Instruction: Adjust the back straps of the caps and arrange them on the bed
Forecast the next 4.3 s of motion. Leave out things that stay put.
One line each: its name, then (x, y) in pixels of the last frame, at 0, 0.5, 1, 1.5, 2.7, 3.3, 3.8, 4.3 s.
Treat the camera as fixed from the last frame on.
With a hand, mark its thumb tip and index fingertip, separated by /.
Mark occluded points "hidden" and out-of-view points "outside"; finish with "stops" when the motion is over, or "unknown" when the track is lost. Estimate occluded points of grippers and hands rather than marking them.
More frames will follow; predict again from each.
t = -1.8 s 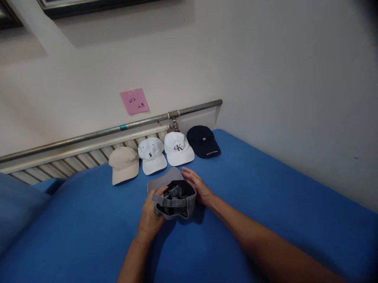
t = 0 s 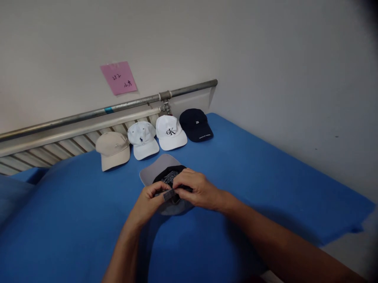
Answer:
left hand: (173, 191)/(172, 194) (172, 192)/(171, 195) (174, 195)/(173, 199) (170, 191)/(169, 195) (167, 195)/(167, 197) (166, 192)/(165, 194) (163, 195)/(161, 192) (160, 199)/(160, 196)
right hand: (177, 188)/(174, 192) (177, 188)/(175, 194) (179, 191)/(177, 192) (179, 188)/(178, 188) (178, 194)/(178, 195) (182, 188)/(176, 184) (183, 180)/(180, 181) (189, 173)/(187, 175)

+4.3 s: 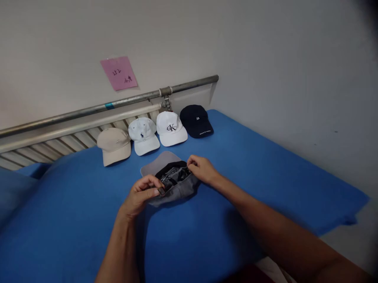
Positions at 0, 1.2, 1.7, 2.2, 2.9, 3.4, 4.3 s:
gray cap: (171, 179) (60, 228) outside outside (24, 263) stops
beige cap: (114, 145) (114, 145) (114, 145) (114, 145) (114, 145) (113, 146) (167, 187)
left hand: (162, 190)/(161, 188) (69, 255)/(65, 247) outside outside (112, 169)/(113, 167) (106, 160)/(108, 158) (134, 168)/(134, 161)
right hand: (189, 167)/(187, 169) (193, 155)/(191, 156) unknown

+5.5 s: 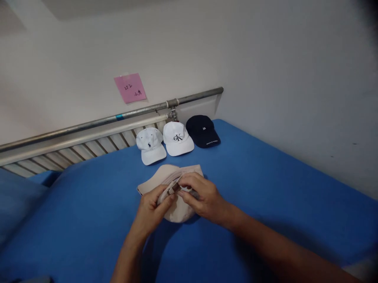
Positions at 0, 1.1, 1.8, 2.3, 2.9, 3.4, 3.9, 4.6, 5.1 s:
beige cap: (172, 193) (172, 195) (173, 194) (173, 194) (173, 195) (172, 198) (172, 198) (174, 201) (175, 203)
left hand: (175, 196)/(178, 190) (174, 196)/(175, 200) (176, 197)/(173, 205) (176, 199)/(175, 206) (177, 200)/(174, 208) (172, 200)/(169, 207) (172, 204)/(174, 204) (168, 206)/(169, 205) (172, 208)/(172, 198)
right hand: (182, 192)/(177, 189) (184, 193)/(178, 195) (178, 200)/(177, 203) (183, 200)/(182, 204) (183, 204)/(183, 204) (189, 197)/(191, 190) (188, 197)/(176, 197) (189, 181)/(184, 184) (189, 189)/(178, 185)

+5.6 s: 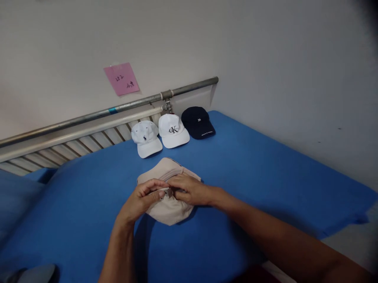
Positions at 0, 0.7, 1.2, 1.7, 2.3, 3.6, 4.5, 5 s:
beige cap: (169, 191) (176, 190) (94, 185) (8, 269) (36, 253) stops
white cap with polo logo: (146, 139) (146, 139) (146, 139) (146, 139) (146, 139) (188, 191) (176, 179) (174, 181)
left hand: (165, 191)/(168, 186) (143, 186)/(148, 179) (70, 238)/(68, 229) outside (144, 166)/(145, 164) (155, 171)/(150, 164) (169, 180)/(170, 179) (174, 185)/(177, 179)
right hand: (174, 192)/(168, 196) (188, 166)/(185, 168) unknown

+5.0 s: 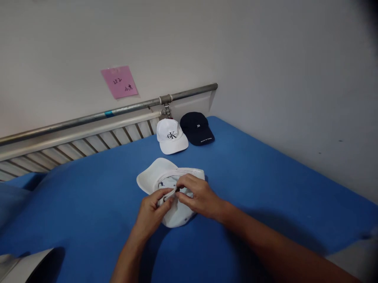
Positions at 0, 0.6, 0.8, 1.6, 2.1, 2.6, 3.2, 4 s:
white cap with polo logo: (171, 192) (172, 192) (171, 192) (169, 195) (169, 195) (175, 194) (155, 199) outside
left hand: (172, 198)/(175, 190) (172, 196)/(175, 191) (171, 198)/(174, 190) (172, 204)/(175, 196) (167, 201)/(171, 195) (142, 190)/(147, 178) (99, 216)/(103, 207) outside
right hand: (180, 191)/(177, 191) (186, 189)/(179, 190) (186, 186)/(179, 188) (184, 185)/(179, 184) (180, 188)/(176, 192) (189, 176)/(187, 180) (211, 150)/(206, 156) (202, 159)/(198, 163)

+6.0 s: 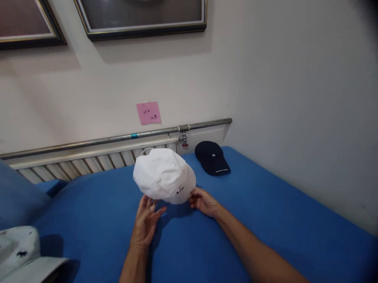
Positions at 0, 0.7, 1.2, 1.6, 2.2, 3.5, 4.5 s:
white CK cap: (165, 176) (195, 228) (183, 208) (180, 212) (180, 212) (179, 218) (184, 224)
left hand: (154, 203)/(149, 192) (167, 216)/(165, 219) (181, 220)/(177, 198) (180, 219)/(184, 213) (184, 222)/(189, 216) (180, 222)/(182, 214) (158, 210)/(161, 201)

